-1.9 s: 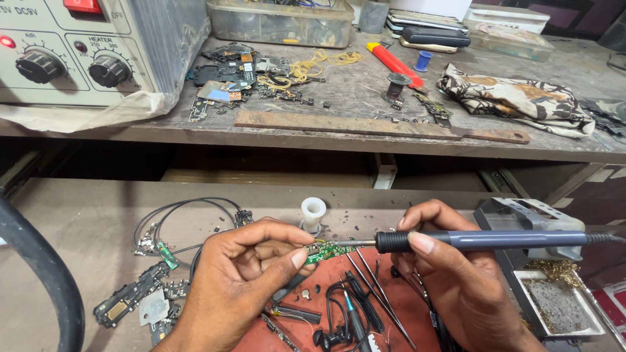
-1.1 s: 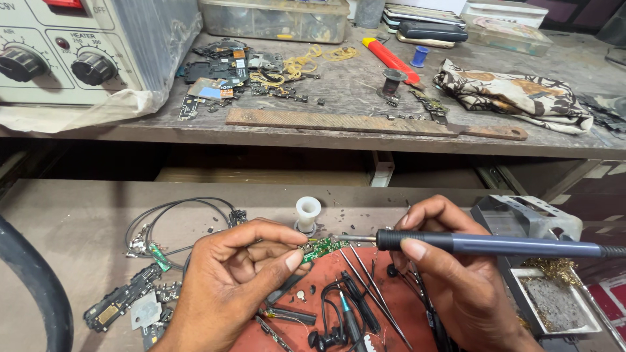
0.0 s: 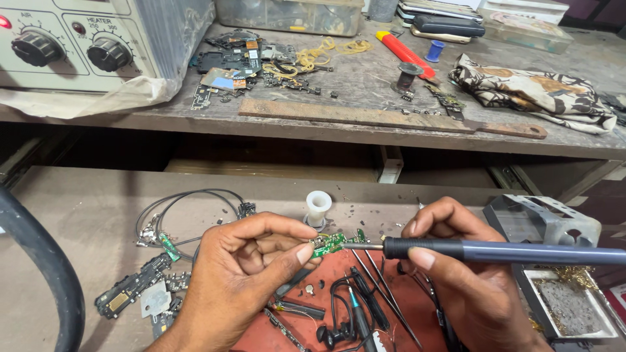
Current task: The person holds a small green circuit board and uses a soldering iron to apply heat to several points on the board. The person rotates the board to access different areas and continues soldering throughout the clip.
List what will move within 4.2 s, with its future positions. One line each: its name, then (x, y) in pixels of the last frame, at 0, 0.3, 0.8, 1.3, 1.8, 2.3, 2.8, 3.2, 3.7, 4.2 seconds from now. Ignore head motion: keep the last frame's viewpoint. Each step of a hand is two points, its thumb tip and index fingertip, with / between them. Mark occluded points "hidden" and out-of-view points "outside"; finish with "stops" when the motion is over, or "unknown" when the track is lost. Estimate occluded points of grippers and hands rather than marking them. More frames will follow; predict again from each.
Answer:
small green circuit board: (335, 242) (330, 242) (333, 246) (346, 250) (339, 260) (337, 261) (336, 254) (334, 254) (337, 253) (339, 252)
blue-grey soldering iron with black grip: (477, 251) (483, 251) (518, 233) (596, 275) (549, 307) (526, 314) (518, 311) (513, 310) (513, 306) hidden
left hand: (305, 255)/(312, 236) (310, 263)/(312, 234) (312, 271)/(314, 237) (320, 273)/(323, 243) (313, 282)/(317, 254) (306, 285)/(312, 252) (307, 281)/(312, 245) (306, 278)/(310, 243) (307, 278)/(312, 246) (312, 277)/(317, 245)
right hand: (420, 254)/(417, 233) (431, 249)/(426, 228) (456, 213)/(454, 195) (557, 230)/(532, 227) (567, 284)/(518, 248) (529, 283)/(484, 237) (523, 284)/(488, 237) (521, 278)/(475, 230) (526, 276)/(482, 228) (549, 248)/(513, 213)

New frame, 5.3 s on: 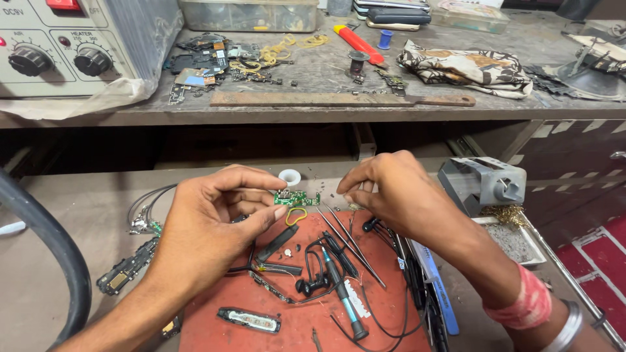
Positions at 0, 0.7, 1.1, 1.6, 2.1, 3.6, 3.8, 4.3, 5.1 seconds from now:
small green circuit board: (296, 199) (294, 208) (296, 215) (300, 218) (301, 221) (295, 221) (296, 223) (297, 222) (297, 231)
left hand: (280, 214)/(284, 188) (275, 223)/(280, 200) (277, 229)/(281, 205) (278, 233)/(283, 209) (281, 236)/(286, 211) (279, 242)/(278, 220) (279, 243)/(279, 222) (281, 242)/(279, 220) (284, 247)/(283, 225)
right hand: (353, 195)/(343, 187) (345, 208)/(337, 203) (346, 210)/(341, 205) (336, 200)/(331, 192) (339, 202)/(334, 199) (308, 232)/(298, 210) (310, 232)/(302, 202) (311, 229)/(304, 200) (313, 235)/(313, 212)

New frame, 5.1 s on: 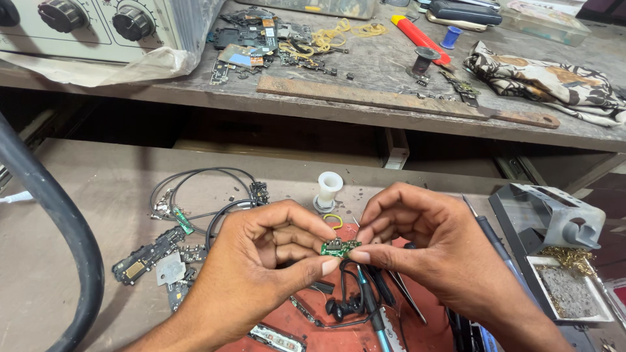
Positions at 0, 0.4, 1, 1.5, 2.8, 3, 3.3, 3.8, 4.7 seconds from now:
small green circuit board: (345, 248) (341, 247) (338, 244) (338, 242) (334, 237) stops
left hand: (332, 266)/(332, 240) (330, 256)/(327, 243) (328, 255)/(321, 241) (327, 254)/(321, 238) (325, 248)/(317, 229) (324, 247)/(319, 229) (323, 244)/(318, 226) (324, 244)/(318, 227) (326, 245)/(330, 222)
right hand: (362, 255)/(363, 228) (356, 259)/(359, 239) (358, 258)/(352, 240) (353, 253)/(345, 240) (352, 245)/(346, 234) stops

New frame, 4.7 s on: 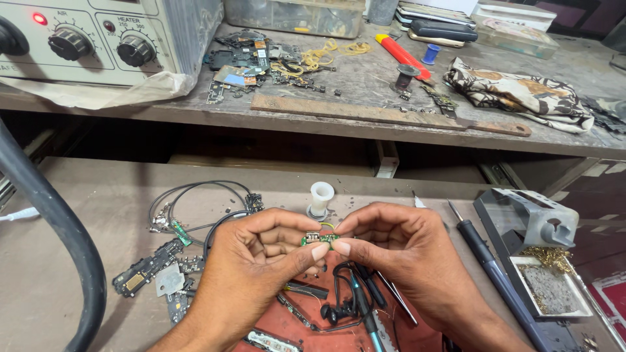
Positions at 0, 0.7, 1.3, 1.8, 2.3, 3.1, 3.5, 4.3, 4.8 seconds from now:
blue-grey soldering iron with black grip: (491, 267) (491, 267) (512, 252) (583, 208) (613, 186) (550, 185) (418, 217) (398, 226) (397, 227)
right hand: (344, 247)/(336, 236) (472, 230)/(489, 226) (490, 247)/(517, 242) (541, 198)/(521, 181) (579, 185)/(617, 175) (521, 174)/(496, 153) (365, 244)/(377, 187) (346, 253)/(365, 198) (345, 252)/(364, 198)

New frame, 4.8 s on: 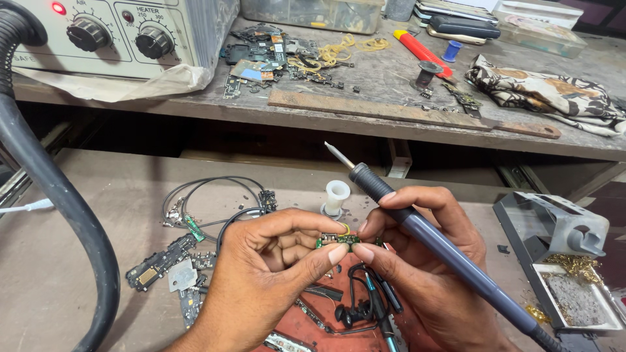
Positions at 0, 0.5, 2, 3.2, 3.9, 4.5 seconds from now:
small green circuit board: (347, 241) (347, 242) (345, 240) (321, 221) stops
blue-grey soldering iron with black grip: (423, 231) (422, 232) (420, 231) (495, 191) (472, 191) (455, 195)
left hand: (335, 253)/(341, 229) (337, 253)/(343, 229) (336, 255)/(341, 226) (315, 233)/(315, 213) (318, 233)/(318, 213) (315, 233)/(313, 215)
right hand: (365, 255)/(387, 199) (364, 257)/(387, 201) (361, 255)/(385, 202) (480, 176)/(465, 198) (441, 182)/(437, 188) (416, 196)/(418, 202)

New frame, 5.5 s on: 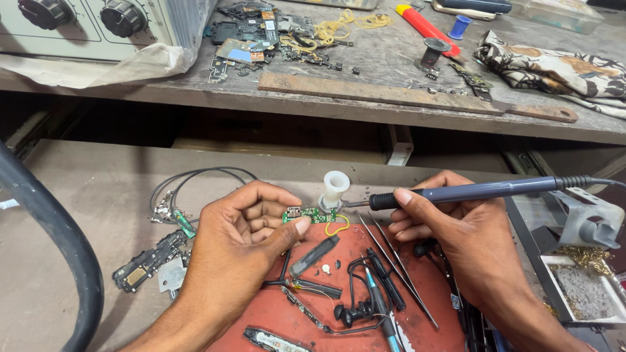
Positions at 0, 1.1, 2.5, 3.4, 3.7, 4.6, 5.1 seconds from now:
blue-grey soldering iron with black grip: (445, 195) (443, 196) (461, 199) (453, 210) (448, 213) stops
right hand: (405, 195)/(410, 202) (403, 197)/(406, 201) (424, 193)/(413, 195) (411, 213)/(410, 201) (406, 218)/(404, 204) stops

